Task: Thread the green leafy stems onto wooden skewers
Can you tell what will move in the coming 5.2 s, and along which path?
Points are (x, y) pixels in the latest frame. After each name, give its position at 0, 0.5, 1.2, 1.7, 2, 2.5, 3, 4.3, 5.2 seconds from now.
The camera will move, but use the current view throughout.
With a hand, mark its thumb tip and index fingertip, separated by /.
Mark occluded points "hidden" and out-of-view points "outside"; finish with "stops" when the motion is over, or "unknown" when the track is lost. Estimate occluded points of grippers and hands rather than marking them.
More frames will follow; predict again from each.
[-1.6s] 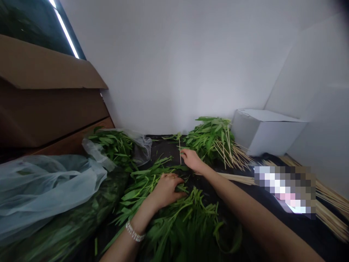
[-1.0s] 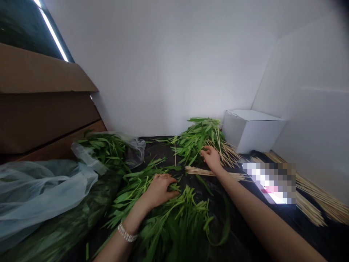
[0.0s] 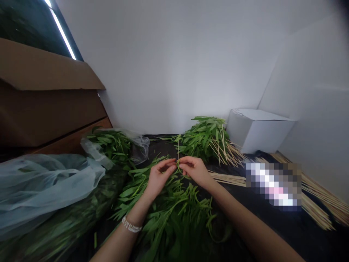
wooden skewer: hidden hidden hidden hidden hidden (200, 175) (209, 172) (199, 171) (196, 170)
small green leafy sprig: (178, 164) (176, 162) (154, 163) hidden hidden hidden hidden hidden hidden
green leafy stem: hidden hidden hidden hidden (172, 171) (166, 159) (165, 169) (171, 176) (168, 174)
left hand: (176, 167)/(176, 161) (163, 158)/(163, 158) (149, 152)/(149, 149) (173, 178)/(170, 178) (167, 183)/(169, 184) (162, 160)/(163, 156) (163, 158)/(164, 156) (175, 167)/(174, 163) (172, 165)/(171, 162)
right hand: (179, 166)/(178, 165) (201, 162)/(200, 161) (201, 172)/(200, 175) (199, 171)/(199, 173) (195, 166)/(194, 168) (192, 175)/(184, 173) (195, 168)/(188, 160) (191, 171)/(183, 164) (191, 170)/(186, 165)

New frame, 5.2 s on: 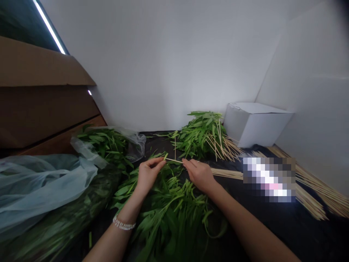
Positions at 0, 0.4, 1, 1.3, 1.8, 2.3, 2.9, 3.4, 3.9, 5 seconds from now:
wooden skewer: (192, 167) (195, 169) (193, 168) (207, 153) (209, 152) (207, 153) (193, 166) (193, 169) stops
green leafy stem: (164, 172) (165, 173) (174, 171) (183, 160) (211, 172) (189, 167) (172, 179) (170, 181) stops
green leafy stem: hidden hidden hidden hidden hidden (169, 183) (159, 172) (158, 175) stops
left hand: (167, 162)/(166, 159) (168, 163)/(166, 161) (176, 170)/(176, 166) (171, 167)/(171, 162) (180, 188)/(174, 188) (175, 176)/(174, 177) (161, 157)/(160, 154) (163, 159)/(162, 155) (164, 159)/(164, 156) (165, 161)/(165, 160)
right hand: (186, 167)/(181, 161) (186, 168)/(181, 163) (187, 166)/(182, 162) (205, 152)/(201, 149) (207, 152)/(202, 152) (205, 152)/(201, 149) (188, 165)/(183, 160) (186, 168)/(181, 162) (186, 169)/(180, 163) (186, 171)/(179, 165)

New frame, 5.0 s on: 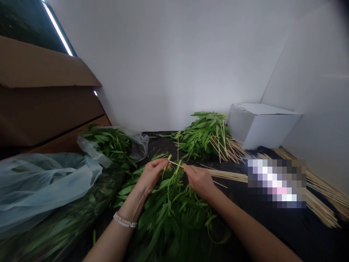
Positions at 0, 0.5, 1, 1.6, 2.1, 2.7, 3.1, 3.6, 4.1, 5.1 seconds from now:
wooden skewer: (196, 172) (197, 169) (214, 152) (214, 152) (196, 168) (195, 171) stops
green leafy stem: (171, 183) (174, 179) (204, 168) (205, 168) (174, 176) stops
green leafy stem: (163, 177) (168, 177) (196, 167) (196, 166) (167, 176) stops
left hand: (169, 161)/(168, 161) (174, 165)/(174, 164) (184, 185)/(184, 172) (167, 163)/(170, 157) (168, 162)/(167, 158) stops
right hand: (189, 172)/(182, 166) (191, 167)/(185, 161) (213, 150)/(208, 147) (212, 150)/(207, 149) (189, 168)/(184, 164) (188, 170)/(183, 164) stops

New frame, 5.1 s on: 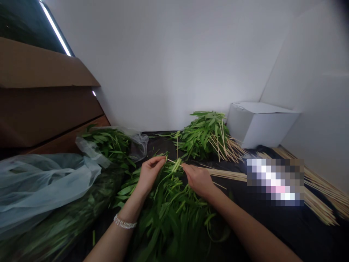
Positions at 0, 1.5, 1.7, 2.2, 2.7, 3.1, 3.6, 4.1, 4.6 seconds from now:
wooden skewer: (195, 173) (207, 154) (215, 148) (212, 151) (192, 172) (193, 174) stops
green leafy stem: (172, 178) (182, 161) (194, 157) (196, 168) (173, 179) stops
green leafy stem: (166, 178) (177, 163) (191, 155) (192, 165) (168, 179) stops
green leafy stem: (161, 174) (176, 160) (192, 152) (193, 159) (166, 175) stops
green leafy stem: hidden hidden (172, 189) (165, 187) (159, 183) (161, 185) stops
left hand: (166, 159)/(166, 158) (169, 161)/(169, 159) (178, 175)/(177, 176) (168, 163)/(167, 163) (163, 157)/(163, 153) (165, 159)/(165, 157) (165, 158)/(165, 157) (167, 160)/(167, 158) (168, 161)/(167, 161)
right hand: (186, 171)/(181, 166) (203, 155)/(199, 151) (214, 148)/(210, 147) (210, 151)/(206, 150) (187, 172)/(182, 169) stops

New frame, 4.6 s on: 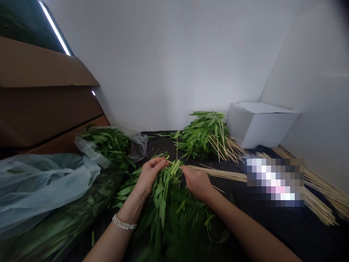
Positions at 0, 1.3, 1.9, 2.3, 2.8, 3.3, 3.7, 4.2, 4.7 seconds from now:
wooden skewer: (194, 175) (209, 146) (188, 161) (188, 164) (187, 167) (187, 167) (188, 168) (187, 168) (181, 162)
green leafy stem: (174, 179) (203, 164) (171, 175) (170, 176) (168, 178) (168, 177) (168, 179) (168, 180) (161, 177)
green leafy stem: (170, 180) (196, 156) (167, 175) (166, 176) (164, 178) (164, 177) (165, 179) (165, 180) (159, 177)
green leafy stem: (167, 176) (193, 152) (165, 172) (163, 173) (162, 175) (162, 174) (163, 176) (163, 177) (157, 175)
green leafy stem: (161, 186) (190, 153) (164, 182) (161, 184) (159, 182) (158, 181) (159, 183) (159, 184) (154, 181)
green leafy stem: hidden (166, 182) (156, 171) (152, 168) (153, 171) (154, 171) (156, 173) (156, 175) (152, 173)
left hand: (167, 161)/(167, 161) (174, 170)/(172, 175) (167, 161)/(164, 160) (154, 155)/(152, 153) (160, 157)/(160, 153) (161, 157)/(158, 154) (164, 159)/(161, 157) (165, 161)/(163, 159) (164, 161)/(164, 161)
right hand: (186, 173)/(181, 169) (208, 153)/(204, 154) (192, 165)/(187, 162) (190, 168)/(184, 164) (188, 169)/(183, 164) (188, 170)/(182, 165) (188, 171)/(183, 166) (189, 170)/(183, 166) (189, 166)/(184, 161)

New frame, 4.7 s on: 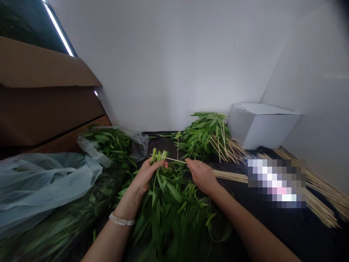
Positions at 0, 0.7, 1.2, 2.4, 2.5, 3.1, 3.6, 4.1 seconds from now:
wooden skewer: (182, 162) (210, 134) (188, 140) (178, 134) (177, 139) (178, 144) stops
green leafy stem: (162, 177) (191, 120) (177, 136) (162, 114) (159, 126) (165, 139) (167, 134) (168, 136)
green leafy stem: (160, 177) (188, 118) (176, 135) (160, 112) (156, 125) (163, 139) (165, 133) (167, 136)
green leafy stem: (158, 175) (187, 116) (174, 134) (159, 115) (157, 127) (163, 140) (165, 135) (167, 136)
green leafy stem: (155, 180) (183, 118) (173, 136) (156, 110) (155, 123) (162, 139) (164, 133) (166, 135)
green leafy stem: (153, 172) (185, 112) (173, 133) (157, 108) (156, 121) (163, 137) (165, 131) (167, 133)
left hand: (165, 161)/(165, 161) (175, 183)/(179, 169) (180, 200)/(186, 194) (181, 202)/(185, 193) stops
right hand: (190, 166)/(185, 161) (211, 150)/(207, 151) (195, 153)/(193, 154) (178, 147)/(180, 148) (176, 150)/(177, 152) (178, 153)/(177, 154) (176, 146)/(175, 146) (199, 163)/(196, 163)

